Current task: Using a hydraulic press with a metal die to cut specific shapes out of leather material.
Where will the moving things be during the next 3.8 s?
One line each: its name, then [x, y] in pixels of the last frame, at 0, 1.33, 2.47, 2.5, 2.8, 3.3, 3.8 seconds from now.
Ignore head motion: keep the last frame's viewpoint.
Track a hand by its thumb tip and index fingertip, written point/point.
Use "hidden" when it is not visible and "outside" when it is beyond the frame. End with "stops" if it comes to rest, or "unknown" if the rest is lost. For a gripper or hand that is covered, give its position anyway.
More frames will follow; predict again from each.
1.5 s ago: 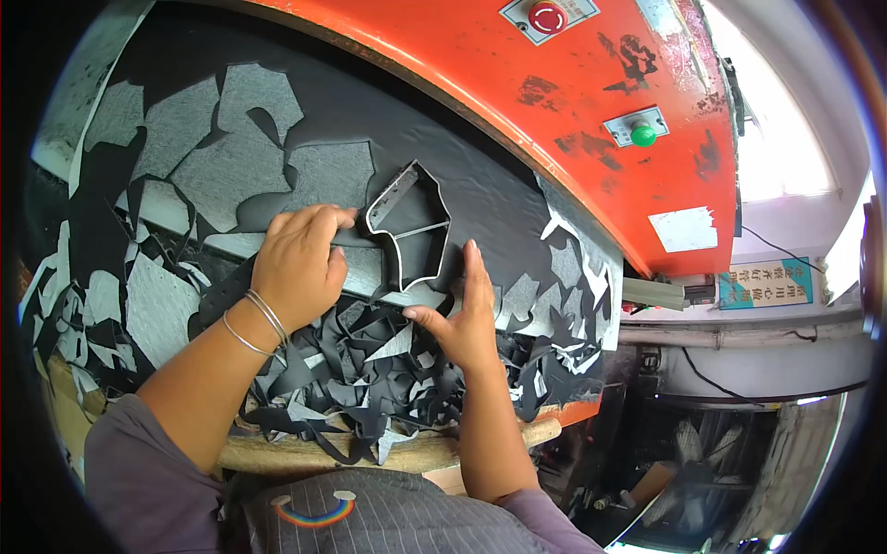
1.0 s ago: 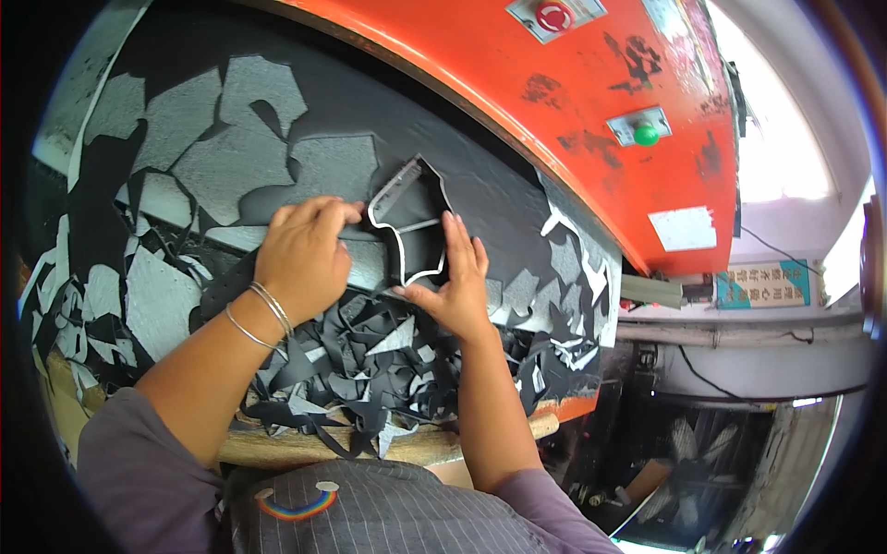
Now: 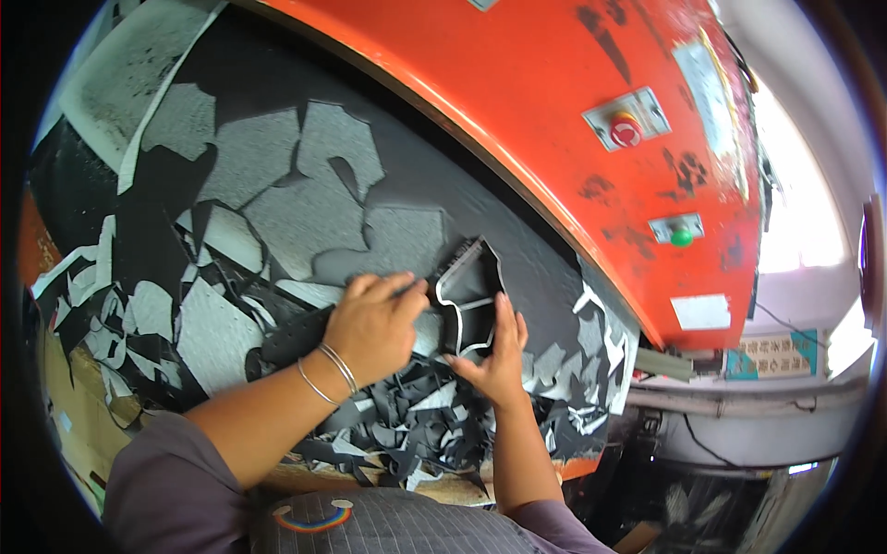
metal cutting die: [470, 295] [472, 300] hidden hidden hidden [498, 327] [498, 304]
left hand: [408, 321]/[424, 292] [406, 327]/[418, 306] [405, 266]/[264, 313] [415, 380]/[319, 398] [403, 514]/[384, 506] [398, 506]/[391, 500] [465, 291]/[441, 262]
right hand: [447, 362]/[501, 299] [451, 359]/[516, 297] [709, 397]/[735, 390] [672, 406]/[700, 396] [395, 523]/[417, 492] [422, 508]/[432, 473] [452, 335]/[471, 326]

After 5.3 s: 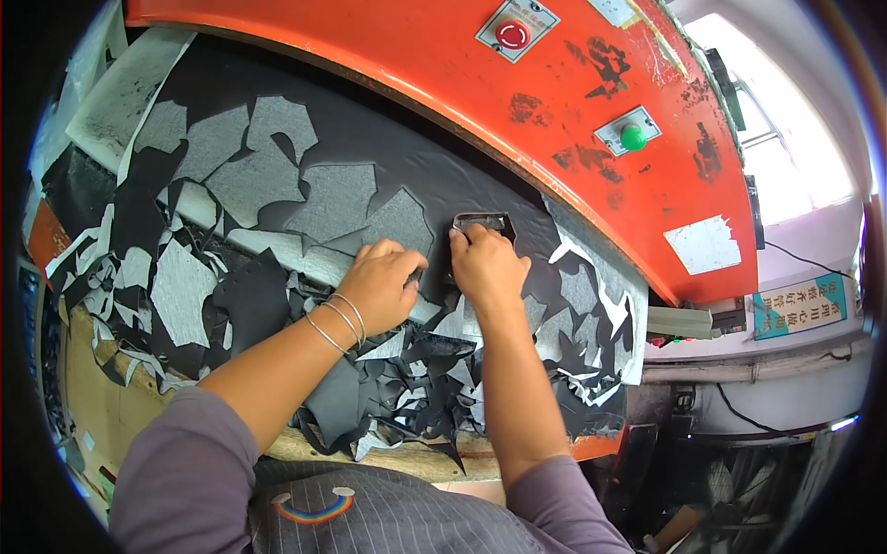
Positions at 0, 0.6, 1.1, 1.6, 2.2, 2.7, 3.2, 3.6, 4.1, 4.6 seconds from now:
metal cutting die: [482, 235] [467, 250] [463, 249] [457, 248] [465, 234] [475, 265] [473, 254] stops
left hand: [411, 289]/[421, 269] [409, 302]/[420, 276] [408, 313]/[414, 289] [408, 314]/[415, 288] [405, 318]/[413, 289] [412, 316]/[417, 289] [417, 303]/[422, 269] [412, 309]/[418, 279] stops
right hand: [454, 234]/[468, 243] [460, 299]/[493, 250] [456, 296]/[484, 255] [423, 357]/[472, 311] [433, 252]/[463, 243] [506, 290]/[493, 282] [473, 299]/[488, 276] [466, 299]/[484, 276] [460, 296]/[485, 269] [459, 299]/[486, 276]

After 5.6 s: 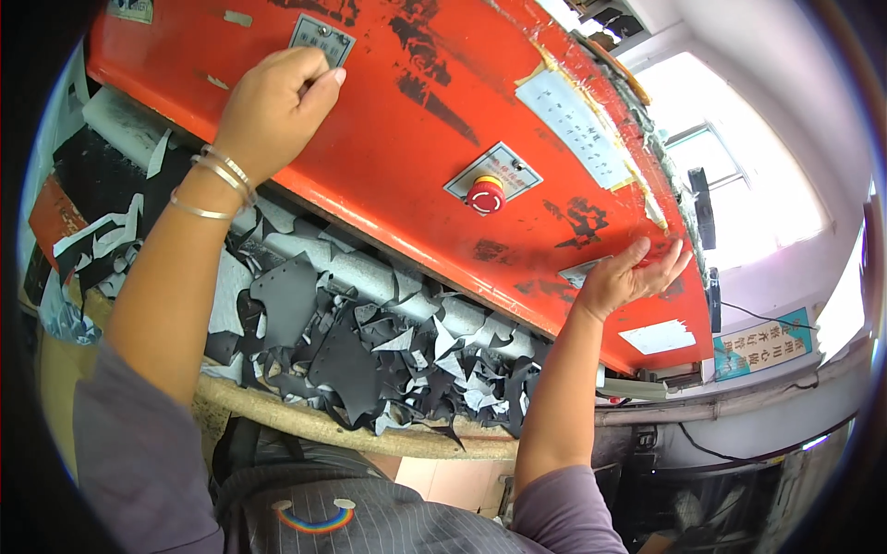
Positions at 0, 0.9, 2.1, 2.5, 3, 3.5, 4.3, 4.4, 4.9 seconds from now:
metal cutting die: hidden [475, 299] [536, 304] [508, 286] stops
light grey cut leather piece: hidden hidden [448, 411] [413, 406] stops
left hand: [334, 77]/[303, 96] [418, 423]/[411, 428] [473, 410]/[453, 396] [470, 301]/[466, 278] [476, 286]/[480, 252] [467, 291]/[474, 252] [467, 278]/[479, 247] stops
right hand: [642, 242]/[678, 244] [428, 453]/[427, 421] [515, 308]/[525, 289] [495, 278]/[510, 264] [528, 273]/[531, 276] [506, 301]/[505, 311] [498, 314]/[513, 295] stops

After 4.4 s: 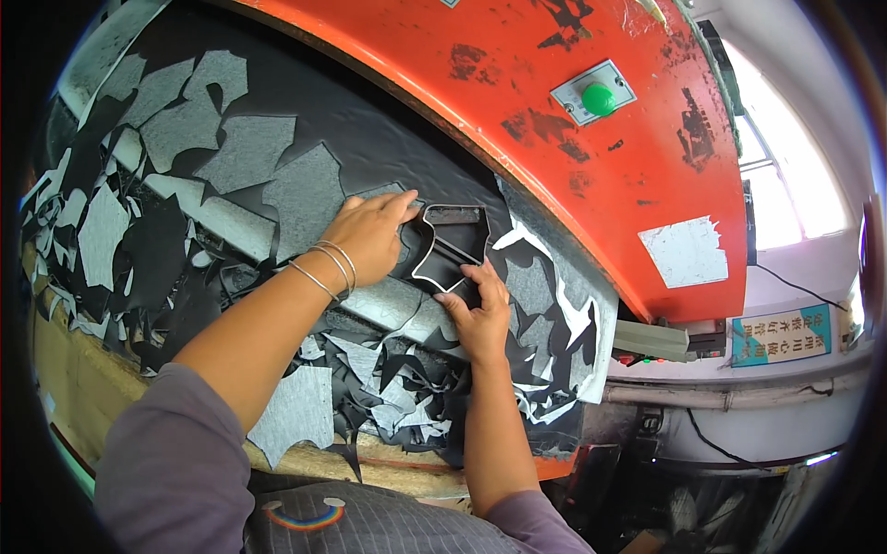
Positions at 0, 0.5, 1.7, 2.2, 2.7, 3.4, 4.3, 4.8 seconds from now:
metal cutting die: [452, 247] [452, 244] [444, 248] hidden hidden [442, 243] [432, 414] hidden
light grey cut leather piece: [295, 411] [295, 411] [295, 411] [295, 411] [318, 394] [329, 392] [358, 386] [196, 268]
left hand: [386, 235]/[410, 190] [386, 230]/[414, 186] [353, 200]/[369, 168] unknown
right hand: [438, 297]/[465, 271] [436, 292]/[466, 267] [460, 307]/[500, 262] [601, 219]/[620, 234] [327, 514]/[348, 485] [390, 276]/[451, 249] [427, 467]/[429, 447] [233, 457]/[199, 402]

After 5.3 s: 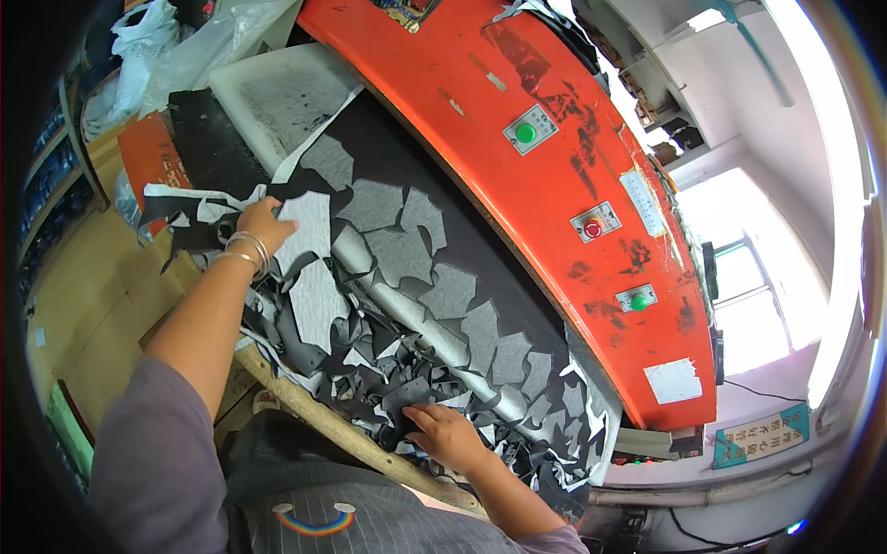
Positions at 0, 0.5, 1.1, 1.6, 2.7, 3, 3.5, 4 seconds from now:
light grey cut leather piece: [305, 229] [309, 256] [291, 348] [349, 350] [210, 534] hidden hidden hidden
left hand: [290, 226]/[275, 207] [282, 253]/[286, 223] [247, 362]/[250, 323] [333, 364]/[317, 342] outside unknown
right hand: [410, 440]/[406, 409] [410, 428]/[407, 396] [327, 333]/[322, 310] [425, 413]/[433, 385] outside outside outside [551, 382]/[556, 374]

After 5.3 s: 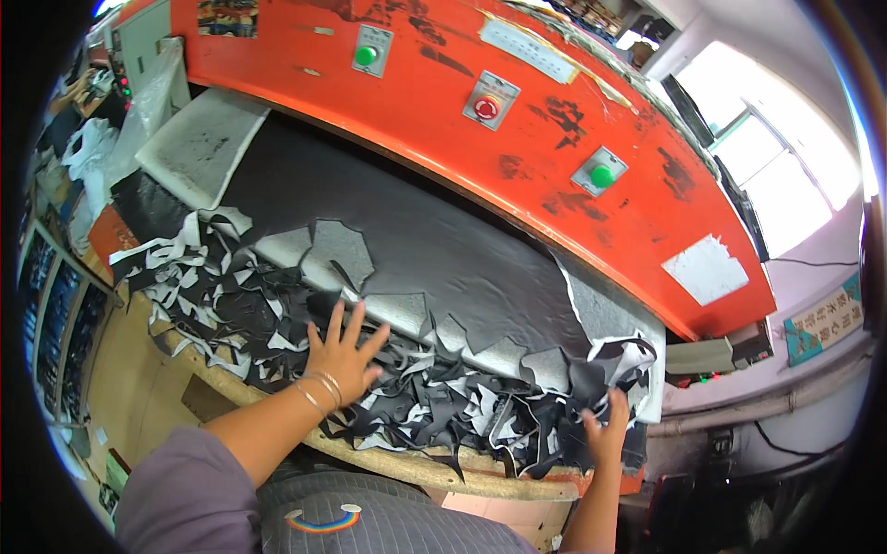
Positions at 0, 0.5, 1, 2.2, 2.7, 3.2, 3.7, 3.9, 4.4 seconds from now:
metal cutting die: hidden [547, 410] [454, 340] [238, 175] [240, 175] [244, 178] [237, 178] [237, 178] hidden
left hand: [380, 370]/[377, 323] [291, 269]/[299, 243] [182, 267]/[197, 269] [213, 204]/[210, 171] [215, 204]/[214, 172] [219, 209]/[221, 177] [213, 200]/[214, 174] [223, 174]/[229, 161] [331, 98]/[316, 119]
right hand: [582, 416]/[608, 392] [531, 438]/[541, 421] [464, 357]/[476, 338] [250, 218]/[275, 176] [254, 220]/[274, 184] [258, 221]/[275, 183] [256, 224]/[285, 184] [406, 258]/[456, 238] [636, 171]/[665, 195]

